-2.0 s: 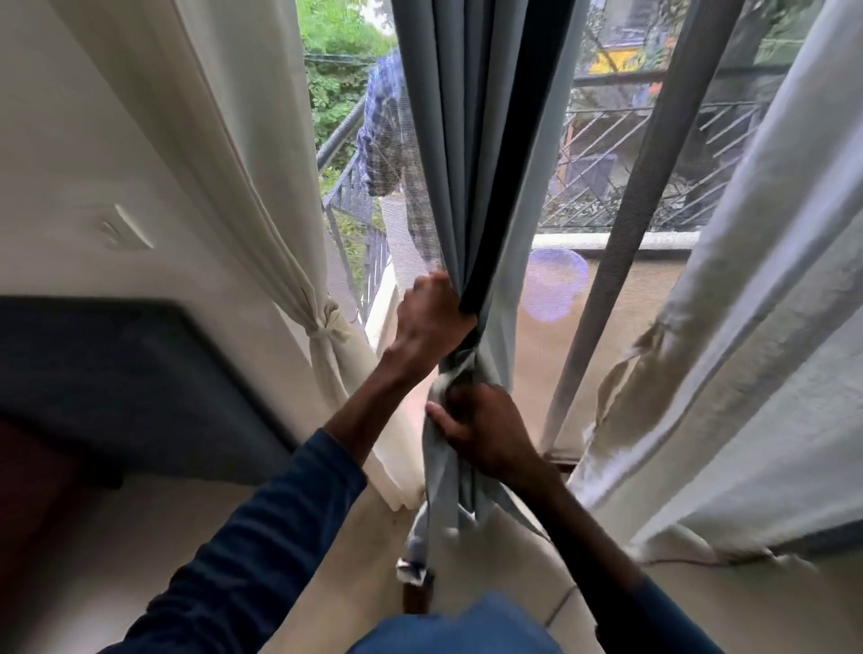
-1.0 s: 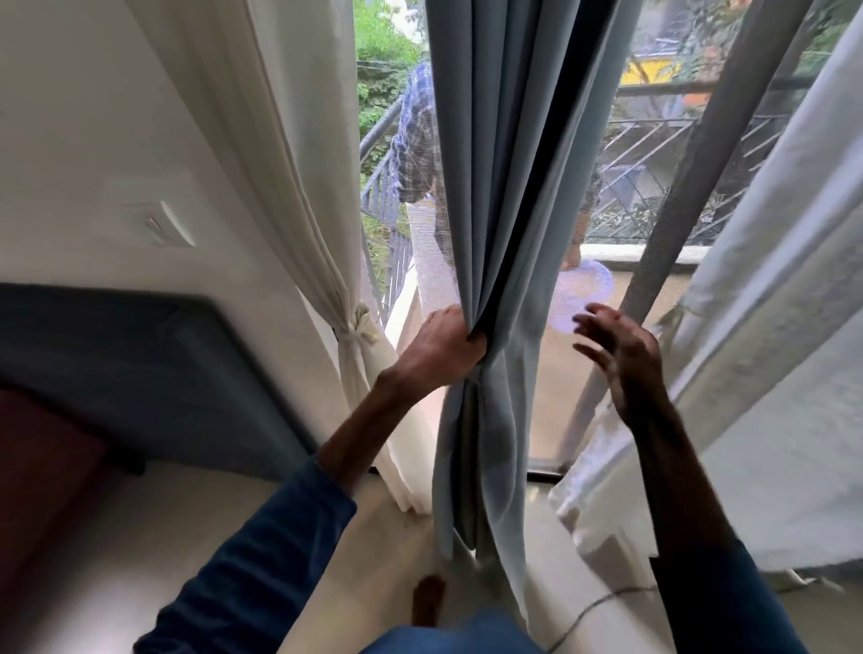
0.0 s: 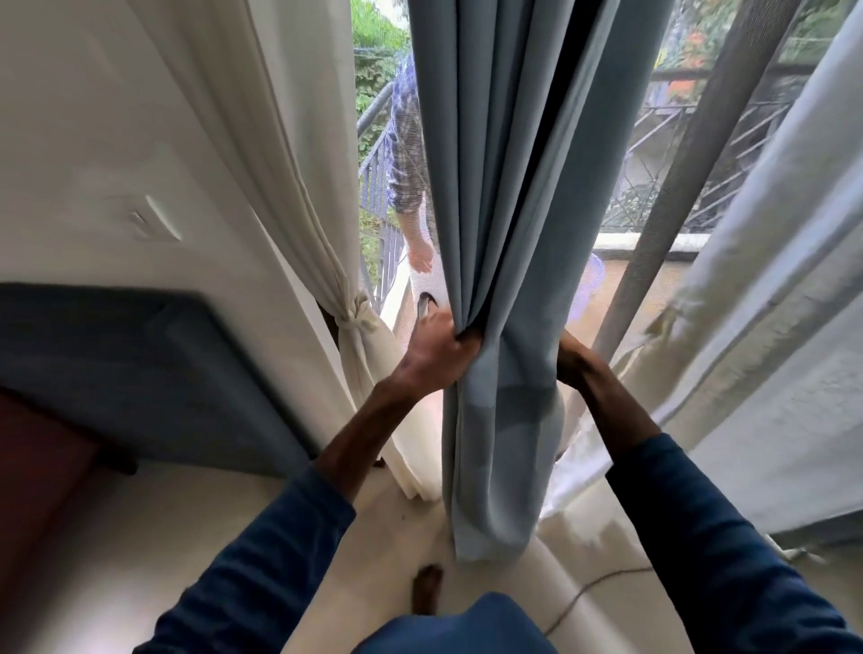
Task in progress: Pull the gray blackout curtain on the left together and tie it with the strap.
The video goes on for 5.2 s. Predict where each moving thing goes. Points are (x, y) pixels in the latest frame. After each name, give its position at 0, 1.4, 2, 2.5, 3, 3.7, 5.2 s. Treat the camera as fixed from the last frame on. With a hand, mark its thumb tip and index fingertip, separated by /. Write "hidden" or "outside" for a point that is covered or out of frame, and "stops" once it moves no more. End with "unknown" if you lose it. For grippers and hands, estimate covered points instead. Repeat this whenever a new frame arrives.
gray blackout curtain: (515, 243) (526, 251) (544, 263) (563, 269) (547, 279) (532, 270) (543, 265)
gray curtain strap: hidden (580, 354) (543, 354) (564, 354) (536, 356) (515, 353) (538, 359)
left hand: (483, 320)/(482, 316) (513, 309)/(475, 300) (527, 357)/(531, 338) (553, 338)/(540, 321) (520, 363)/(522, 342) (505, 362)/(490, 335) (504, 346)/(512, 347)
right hand: (500, 343)/(510, 317) (571, 361)/(588, 357) (537, 376)/(544, 363) (557, 359)/(566, 376) (546, 359)/(553, 377) (552, 353)/(566, 376) (543, 362)/(551, 375)

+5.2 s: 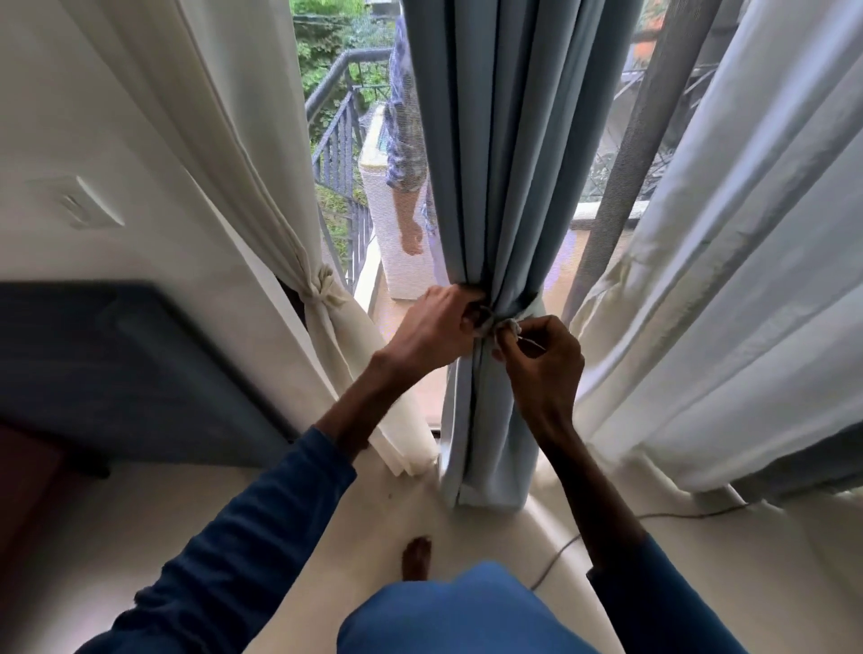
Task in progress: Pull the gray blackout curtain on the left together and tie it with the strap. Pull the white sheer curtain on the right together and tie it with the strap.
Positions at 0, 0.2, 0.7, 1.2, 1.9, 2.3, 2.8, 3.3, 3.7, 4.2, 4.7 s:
gray blackout curtain: (502, 229) (500, 227) (513, 232) (506, 233) (498, 224) (497, 222) (506, 215) (491, 201) (490, 178) hidden hidden
gray curtain strap: (502, 325) (504, 326) (517, 327) (509, 313) (484, 322) (503, 319) (506, 316) (493, 274) (500, 254) (517, 278) hidden
left hand: (467, 314)/(477, 316) (483, 324)/(477, 325) (499, 322)/(494, 321) (501, 313)/(492, 324) (482, 332)/(492, 333) (483, 317)/(486, 320) (482, 316)/(482, 301) (477, 293)/(475, 268) (516, 285)/(528, 277) (624, 196)/(639, 183) outside
right hand: (506, 328)/(515, 340) (510, 326)/(519, 340) (527, 324)/(533, 332) (510, 318)/(515, 314) (490, 307)/(474, 296) (496, 325)/(501, 307) (525, 327)/(513, 275) (509, 322)/(510, 271) (550, 310)/(554, 267) (685, 225)/(684, 194) outside

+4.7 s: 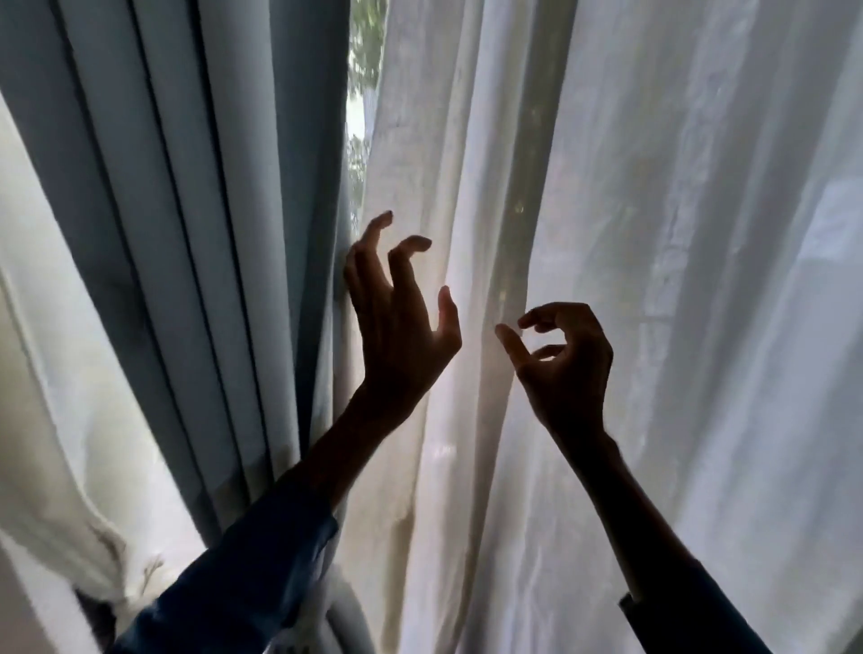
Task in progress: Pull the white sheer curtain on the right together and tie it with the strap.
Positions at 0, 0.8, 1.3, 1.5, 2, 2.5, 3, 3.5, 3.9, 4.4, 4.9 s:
white sheer curtain: (593, 270) (593, 270) (593, 270) (593, 270) (593, 270) outside outside outside outside outside outside
left hand: (446, 291)/(422, 250) outside outside outside outside outside outside outside outside outside outside
right hand: (502, 324)/(523, 323) outside outside outside outside outside outside outside outside outside outside

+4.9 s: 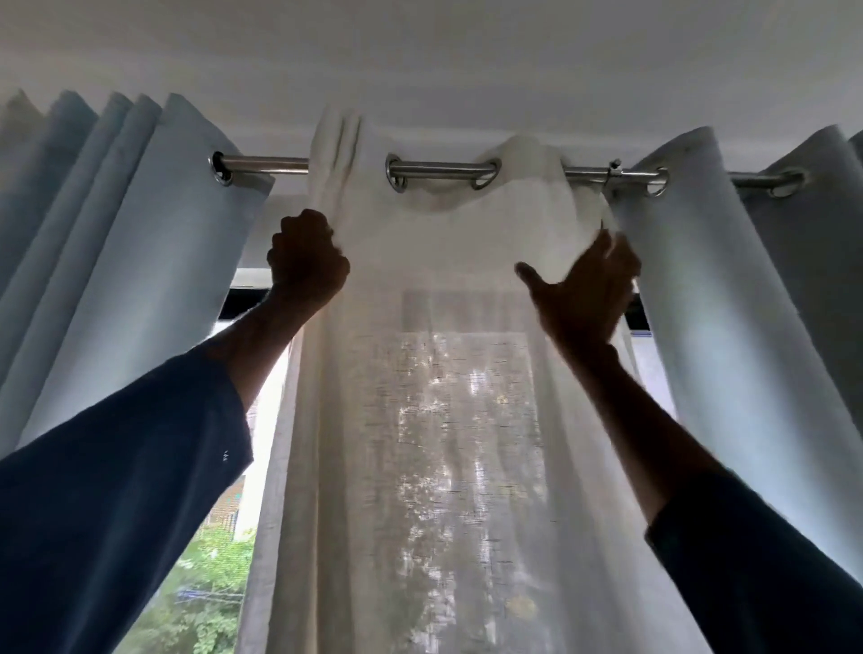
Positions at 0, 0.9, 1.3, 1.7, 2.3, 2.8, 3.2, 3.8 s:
white sheer curtain: (452, 378) (350, 402) (337, 624) outside outside outside outside outside
left hand: (329, 253)/(322, 244) (357, 295)/(328, 211) (354, 371)/(319, 347) (321, 467)/(313, 428) (385, 634)/(357, 587) outside outside outside
right hand: (522, 266)/(590, 248) (393, 314)/(391, 329) (370, 378)/(377, 409) (432, 458)/(440, 454) outside outside outside outside

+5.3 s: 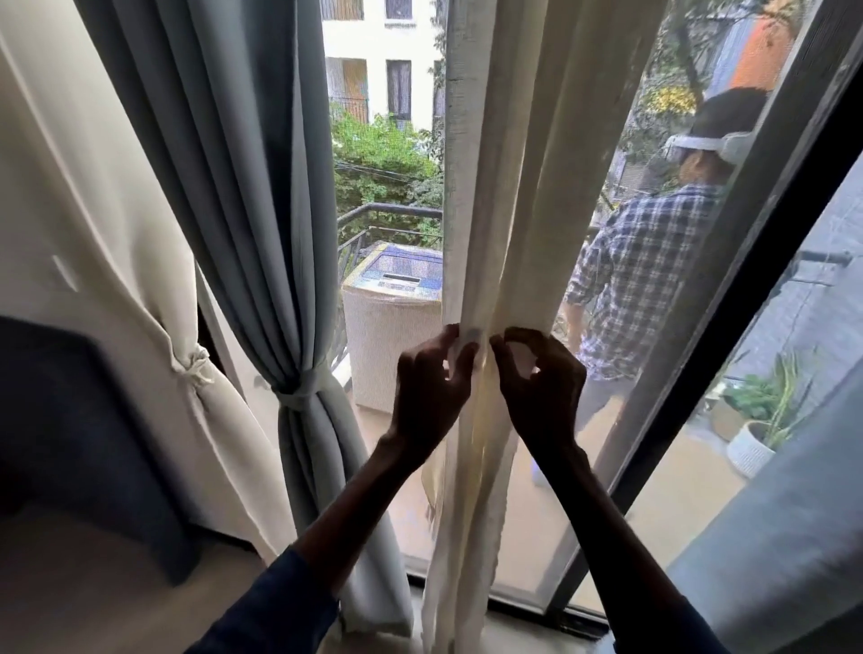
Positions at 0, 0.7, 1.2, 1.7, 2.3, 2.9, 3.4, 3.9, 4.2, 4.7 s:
white sheer curtain: (502, 290) (503, 310) (547, 320) (499, 357) (509, 373) (501, 370) (514, 383) (499, 374) (504, 379) (490, 374)
cream curtain strap: (431, 485) (431, 485) (431, 485) (431, 485) (431, 485) (437, 554) (415, 517) hidden hidden hidden
left hand: (474, 336)/(467, 331) (492, 346)/(492, 355) (455, 380)/(436, 333) (490, 403)/(486, 427) (490, 392)/(500, 426) (476, 492)/(475, 488) (437, 487)/(434, 479) (483, 463)/(474, 459) (488, 500)/(502, 484) (508, 459)/(497, 466)
right hand: (501, 339)/(509, 338) (496, 388)/(487, 377) (589, 398)/(649, 388) (507, 438)/(502, 415) (507, 447)/(504, 455) (496, 477)/(494, 482) (522, 496)/(531, 515) (486, 513)/(486, 473) (494, 504)/(492, 493) (487, 506)/(474, 488)

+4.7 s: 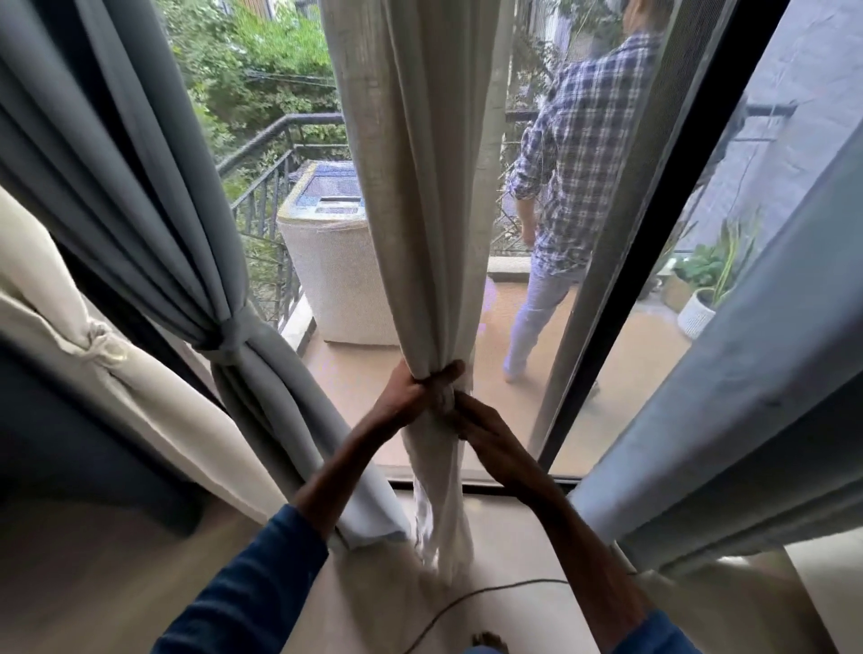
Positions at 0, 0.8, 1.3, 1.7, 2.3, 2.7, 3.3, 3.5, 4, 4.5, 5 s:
white sheer curtain: (431, 283) (416, 286) (441, 291) (442, 296) (444, 304) (451, 301) (427, 284) (431, 283) (447, 279) (445, 289) (444, 289)
cream curtain strap: hidden (509, 435) (424, 477) (446, 457) (479, 427) (465, 410) (514, 385) (482, 431) (438, 372) (433, 384) (427, 389)
left hand: (461, 367)/(452, 375) (450, 353)/(432, 362) (447, 402)/(438, 405) unknown
right hand: (447, 415)/(431, 401) (453, 406)/(480, 430) (407, 441)/(442, 452) unknown

